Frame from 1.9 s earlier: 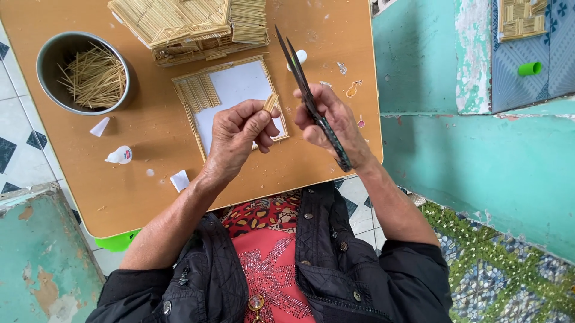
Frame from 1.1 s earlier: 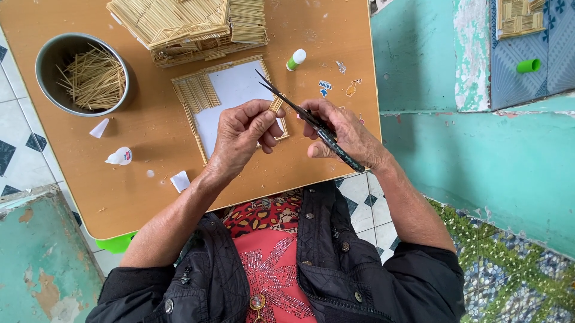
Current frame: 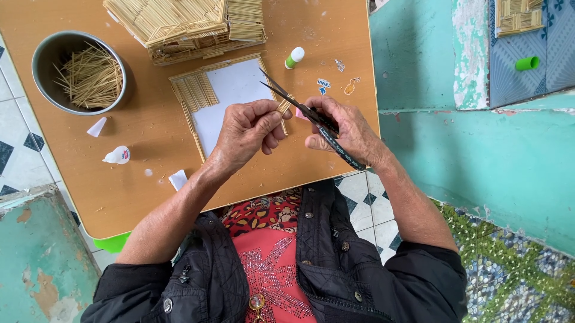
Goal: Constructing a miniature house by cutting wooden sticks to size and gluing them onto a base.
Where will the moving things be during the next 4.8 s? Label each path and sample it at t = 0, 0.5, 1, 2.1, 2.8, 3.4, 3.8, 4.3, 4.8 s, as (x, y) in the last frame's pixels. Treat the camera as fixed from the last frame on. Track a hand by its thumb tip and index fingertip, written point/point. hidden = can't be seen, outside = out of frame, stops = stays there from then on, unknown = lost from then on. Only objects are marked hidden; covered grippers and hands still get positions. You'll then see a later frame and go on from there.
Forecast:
black scissors: (312, 117) (337, 109) (362, 88) (240, 138) (227, 119) (226, 121) (211, 111) (206, 114) (193, 109)
small bunch of wooden sticks: (285, 105) (308, 96) (300, 87) (237, 109) (214, 107) (215, 108) (213, 100) (223, 98) (217, 92)
pink eraser block: (301, 113) (301, 113) (301, 113) (301, 113) (305, 111) (327, 67) outside outside outside
left hand: (279, 115)/(287, 119) (301, 104)/(308, 109) (290, 97)/(298, 99) (238, 114)/(248, 116) (218, 113)/(229, 115) (218, 118)/(228, 114) (216, 109)/(228, 106) (223, 106)/(236, 105) (218, 102)/(230, 100)
right hand: (302, 142)/(304, 108) (319, 133)/(321, 113) (335, 104)/(345, 91) (267, 156)/(256, 131) (301, 121)/(305, 110) (327, 70)/(322, 61) outside outside outside

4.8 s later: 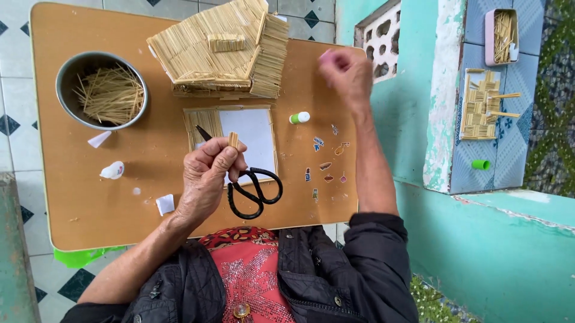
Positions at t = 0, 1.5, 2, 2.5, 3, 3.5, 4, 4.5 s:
black scissors: (234, 174) (254, 183) (305, 191) (301, 190) (250, 234) stops
small bunch of wooden sticks: (234, 140) (254, 141) (241, 137) (235, 160) (238, 166) (242, 171) (236, 167) (222, 164)
pink eraser block: (329, 59) (323, 157) stops
left hand: (233, 149)/(243, 148) (256, 147)/(264, 149) (241, 142)/(250, 144) (236, 163)/(243, 166) (253, 185)/(258, 185) (239, 177)/(247, 179) (234, 171)/(242, 173) (222, 169)/(230, 172)
right hand: (332, 63)/(334, 59) (263, 185)/(263, 174) (316, 189)/(316, 190) (310, 184)/(316, 181) (251, 177)/(249, 176) (286, 143)/(306, 135) (287, 120)/(298, 111) (293, 127)/(305, 106)

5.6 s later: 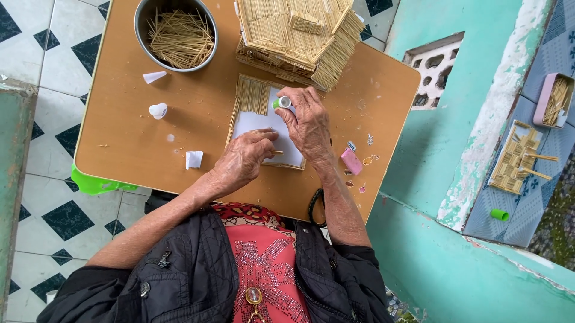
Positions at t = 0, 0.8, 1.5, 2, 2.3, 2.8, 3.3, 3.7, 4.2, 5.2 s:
green and white glue stick: (282, 102) (279, 95) (276, 88) (286, 91) (280, 86) (289, 89) (278, 105) (277, 102) (274, 101) (276, 88)
left hand: (274, 152)/(271, 154) (268, 149)/(270, 155) (266, 148)/(268, 154) (264, 150)/(268, 155) stops
right hand: (275, 106)/(278, 95) (270, 98)/(276, 87) (268, 92)/(274, 81) (280, 93)/(286, 82) (272, 89)/(280, 79) (280, 88)/(290, 79) (270, 107)/(277, 96) (270, 105)/(276, 94) (265, 103)/(273, 93) (266, 91)/(276, 81)

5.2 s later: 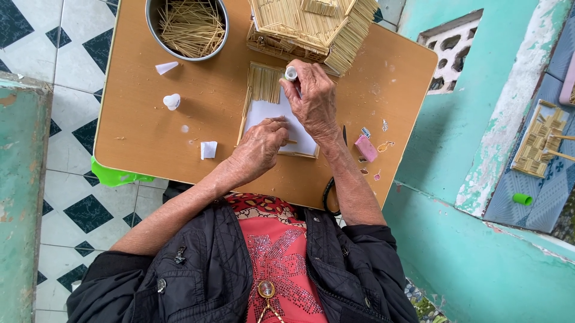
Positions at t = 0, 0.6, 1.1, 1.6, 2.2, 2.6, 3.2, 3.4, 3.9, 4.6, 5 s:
green and white glue stick: (290, 74) (288, 94) (295, 84) (298, 82) (301, 92) (304, 89) (302, 72) (295, 69) (298, 92) (298, 82) (300, 80)
right hand: (280, 78)/(289, 67) (279, 98)/(288, 87) (285, 87)/(295, 76) (287, 86)/(297, 74) (300, 90)/(307, 81) (300, 88)/(308, 78) (292, 75)/(302, 64) (286, 73)/(296, 62) (290, 93)/(298, 83) (290, 83)/(299, 72) (297, 78)/(305, 70)

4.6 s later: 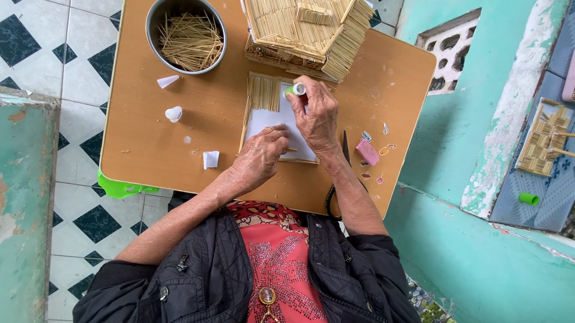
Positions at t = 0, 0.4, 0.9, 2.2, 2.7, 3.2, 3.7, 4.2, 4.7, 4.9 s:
small bunch of wooden sticks: (292, 150) (290, 149) (289, 150) (294, 148) (300, 162) (296, 166) (292, 161) (295, 168) (258, 129) (243, 115)
green and white glue stick: (296, 90) (297, 87) (306, 93) (301, 142) (305, 149) (303, 161) (299, 155) (298, 153) (253, 111) (234, 102)
single short wooden stick: hidden hidden hidden hidden (319, 140) (309, 141) (305, 139) (313, 106) (313, 98) (309, 97)
left hand: (281, 147)/(286, 151) (281, 148)/(285, 151) (282, 147)/(284, 151) (298, 148)/(305, 156) (300, 162)/(305, 170) (295, 171)/(298, 182) (292, 165)/(294, 175) (292, 168)/(294, 175) (260, 128)/(260, 132) (244, 115)/(244, 118)
right hand: (288, 92)/(297, 80) (295, 86)/(302, 78) (307, 92)/(315, 85) (293, 151)/(304, 148) (329, 140)/(325, 133) (315, 140)/(302, 133) (306, 136)/(305, 133) (321, 106)/(322, 103) (321, 99)/(324, 95) (315, 100)/(318, 95)

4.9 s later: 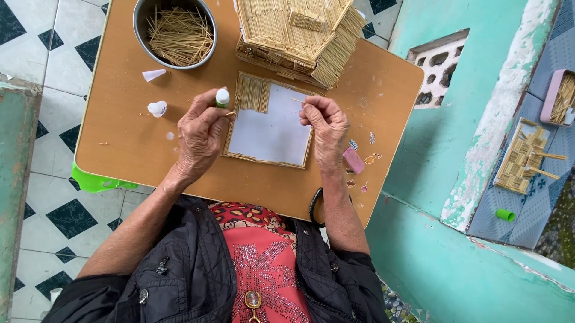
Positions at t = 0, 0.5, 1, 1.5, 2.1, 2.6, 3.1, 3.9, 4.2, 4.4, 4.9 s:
single short wooden stick: (298, 100) (290, 106) (291, 90) (282, 84) stops
right hand: (304, 104)/(307, 99) (296, 108)/(296, 105) (296, 95)/(296, 97) (290, 87)/(288, 87) (288, 85)/(286, 84) (286, 86)/(283, 83) (285, 85)/(282, 82) (295, 94)/(293, 89) (281, 93)/(277, 83) (280, 92)/(275, 83) (282, 93)/(280, 86)

